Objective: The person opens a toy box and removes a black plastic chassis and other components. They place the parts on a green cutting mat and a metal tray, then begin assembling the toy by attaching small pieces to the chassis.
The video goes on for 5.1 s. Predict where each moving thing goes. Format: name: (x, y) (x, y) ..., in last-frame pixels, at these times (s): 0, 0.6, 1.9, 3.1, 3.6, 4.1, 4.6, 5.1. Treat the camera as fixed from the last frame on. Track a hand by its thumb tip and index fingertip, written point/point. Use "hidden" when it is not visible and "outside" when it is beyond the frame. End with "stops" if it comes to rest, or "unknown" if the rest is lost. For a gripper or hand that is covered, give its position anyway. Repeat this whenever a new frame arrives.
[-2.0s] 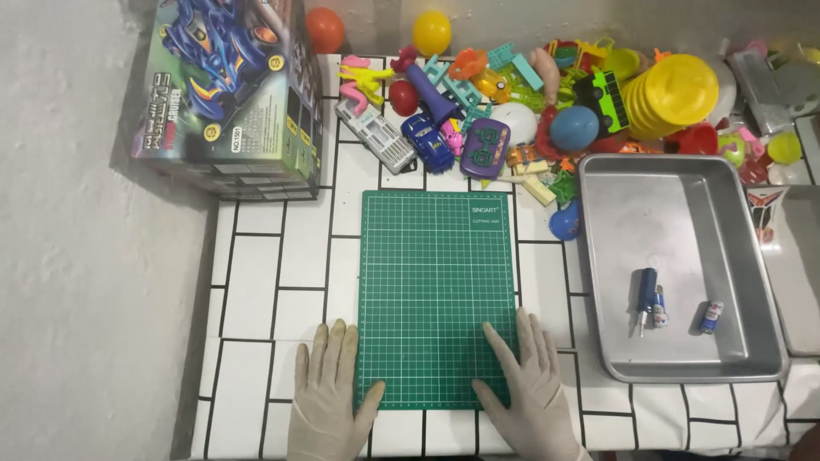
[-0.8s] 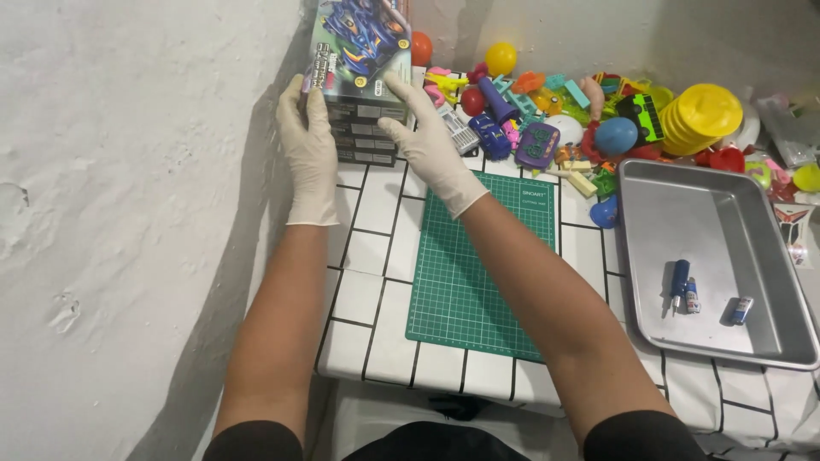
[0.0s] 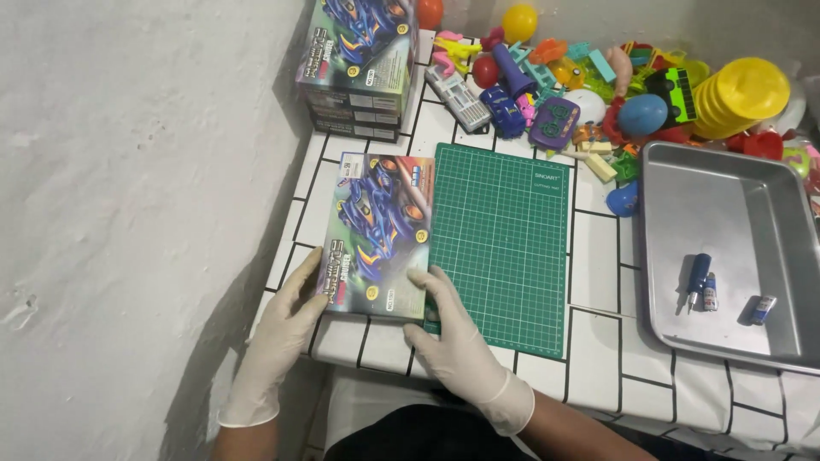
printed toy box lid: (379, 234) (374, 224) (332, 226) (343, 225) (343, 225) (357, 242) (354, 229) (363, 214)
grey cardboard box base: hidden hidden (764, 186) outside (527, 212) (358, 248) (352, 228) (363, 214)
black plastic chassis: hidden hidden (718, 216) (669, 223) stops
red toy car body shell: hidden hidden (758, 199) (702, 216) stops
left hand: (329, 290)/(319, 250) (345, 302)/(316, 232) (298, 299)/(290, 318) (452, 335)/(462, 294) (411, 305)/(401, 266) (271, 279)/(286, 249) (312, 289)/(287, 241) (317, 288)/(299, 243)
right hand: (411, 330)/(410, 276) (429, 280)/(435, 236) outside (819, 321)/(808, 326) (565, 270)/(570, 232) (427, 286)/(424, 244) (389, 316)/(406, 242) (413, 295)/(409, 246)

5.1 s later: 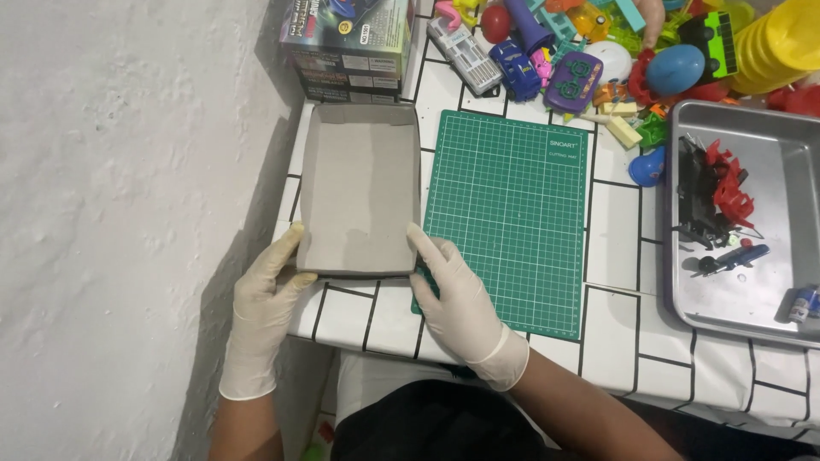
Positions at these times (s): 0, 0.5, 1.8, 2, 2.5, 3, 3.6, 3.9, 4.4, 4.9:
black plastic chassis: (698, 195) (698, 195) (698, 195) (698, 195) (698, 195) (708, 192) (616, 219) (518, 216) (504, 212) (499, 214)
left hand: (314, 275)/(292, 227) (324, 271)/(308, 238) (447, 322)/(457, 291) (450, 318)/(461, 288) (451, 315)/(464, 291) (454, 314)/(468, 291) (464, 324)/(470, 281) (493, 306)/(496, 238) (488, 265)/(494, 210) (492, 259)/(498, 210)
right hand: (417, 279)/(412, 227) (410, 301)/(409, 239) (526, 270)/(576, 222) (529, 269)/(577, 221) (733, 261)/(723, 207) (738, 236)/(724, 213) (644, 262)/(667, 249) (531, 285)/(537, 252) (507, 269)/(512, 213) (507, 266)/(513, 216)

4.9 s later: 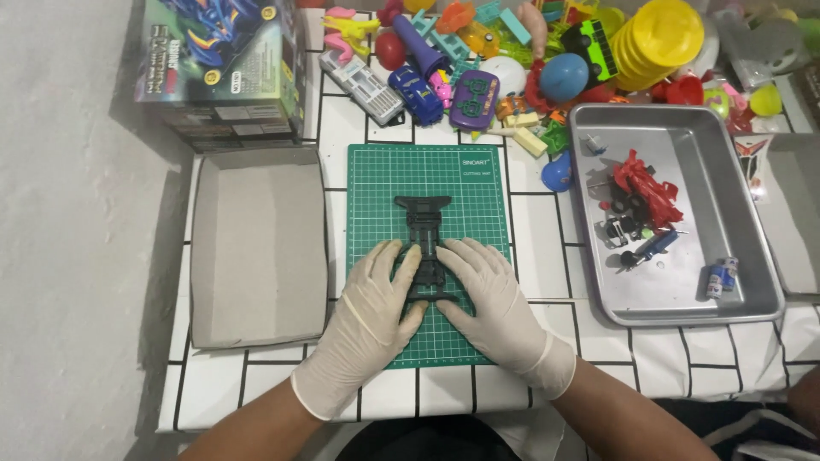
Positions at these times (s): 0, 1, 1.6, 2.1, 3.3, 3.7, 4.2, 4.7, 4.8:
red toy car body shell: (647, 190) (649, 188) (671, 181) (646, 185) (666, 175) (675, 187) (685, 202) stops
small flat black plastic clip: hidden hidden hidden hidden hidden hidden (444, 179) (382, 165) (384, 173)
right hand: (441, 301)/(436, 249) (651, 216)/(670, 189) (701, 186)/(694, 185) (663, 183)/(659, 170) (669, 185)/(658, 167) (636, 178)/(626, 176) (457, 174)/(453, 171) (396, 160)/(397, 164) (399, 158)/(402, 163)

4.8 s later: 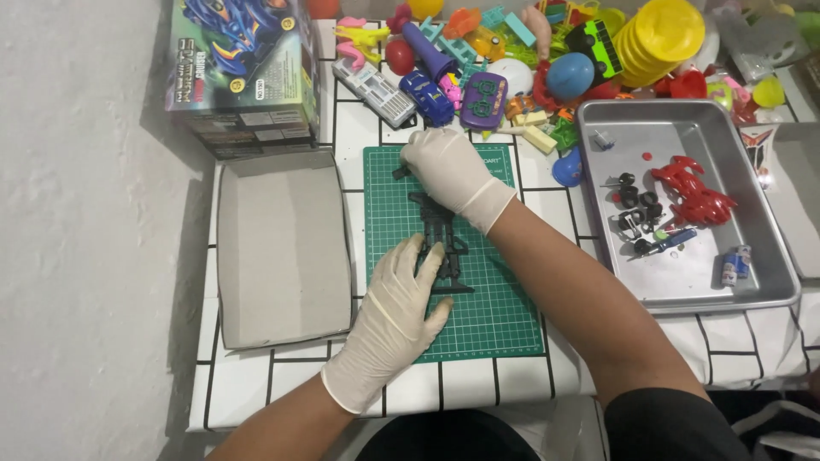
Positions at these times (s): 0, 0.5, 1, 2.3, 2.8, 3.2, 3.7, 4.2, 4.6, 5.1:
small silver motor: (602, 140) (563, 190) (514, 254) hidden hidden (465, 305) stops
black rubber tire: hidden hidden hidden (685, 219) (701, 226) (704, 226) (504, 186) (498, 171) (512, 177) (512, 177)
black rubber tire: hidden hidden hidden hidden hidden hidden (490, 157) (489, 158) (510, 163) (510, 163)
left hand: (448, 298)/(443, 246) (442, 290)/(441, 244) (443, 280)/(433, 235) (606, 248)/(604, 230) (637, 191)/(636, 194) (603, 165)/(600, 159) (473, 144)/(477, 147) (470, 146)/(477, 152) (587, 168)/(593, 166) (640, 194)/(642, 199)
right hand: (416, 158)/(418, 163) (601, 125)/(599, 125) (520, 257)/(502, 241) (657, 224)/(650, 210) (665, 237)/(666, 208) (659, 229)/(662, 197) (492, 188)/(488, 167) (481, 175)/(480, 163) (647, 192)/(634, 176) (653, 200)/(648, 191)

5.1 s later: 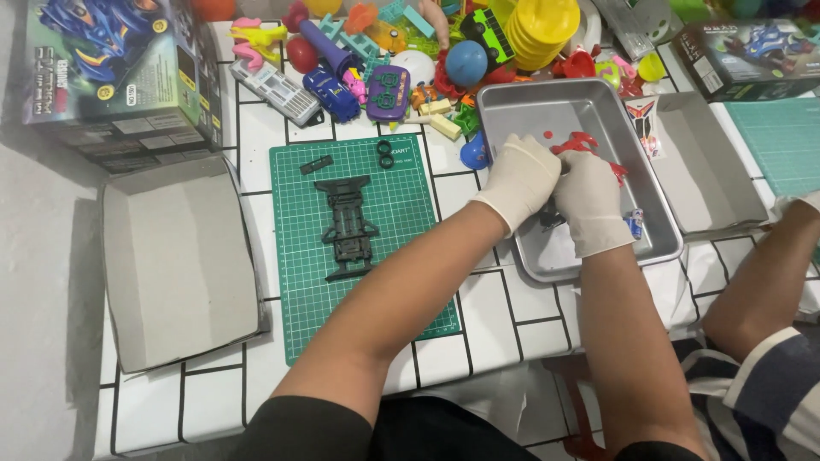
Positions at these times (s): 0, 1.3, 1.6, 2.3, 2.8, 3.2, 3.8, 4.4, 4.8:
black rubber tire: hidden (365, 137) (370, 138) (373, 142) (380, 144) stops
black wheel with axle: (524, 166) (524, 166) (524, 166) (524, 166) (537, 162) (575, 172) (609, 178) (419, 156) (410, 152)
left hand: (539, 170)/(542, 175) (360, 142)/(368, 130) (369, 150)/(375, 134) (368, 150)/(375, 138) (461, 155)/(465, 145) (522, 179)/(526, 176) (566, 180)/(564, 184) (403, 142)/(415, 137) (398, 140)/(404, 144)
right hand: (551, 175)/(547, 167) (375, 165)/(366, 152) (383, 165)/(368, 143) (389, 164)/(382, 142) (540, 172)/(528, 158) (575, 184)/(570, 167) (606, 189)/(606, 166) (417, 163)/(408, 150) (411, 162)/(410, 148)

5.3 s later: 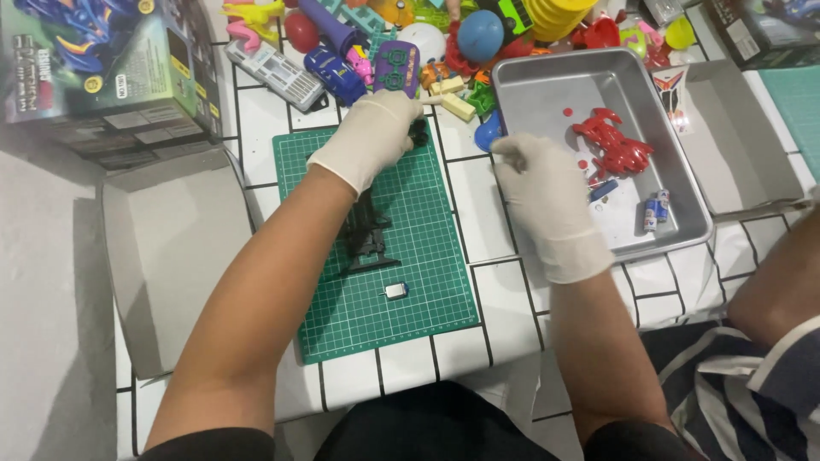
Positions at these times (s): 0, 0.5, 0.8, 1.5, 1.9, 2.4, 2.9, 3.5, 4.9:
black wheel hub: hidden (576, 197) (568, 208) (538, 195) (427, 144) (417, 139) stops
black wheel hub: hidden hidden hidden (461, 116) (414, 126) (403, 133) stops
left hand: (404, 140)/(420, 117) (544, 175)/(548, 166) (551, 178)/(552, 171) (446, 122)/(464, 117) (400, 125)/(408, 122) (383, 132)/(392, 120) (392, 141)/(388, 127) (386, 147)/(388, 128) (413, 142)/(411, 111)
right hand: (502, 167)/(494, 149) (573, 206)/(573, 188) (559, 224)/(557, 203) (542, 213)/(537, 185) (426, 156)/(418, 139) (414, 146)/(408, 129) (414, 153)/(407, 129) (424, 147)/(407, 115) (482, 153)/(475, 133)

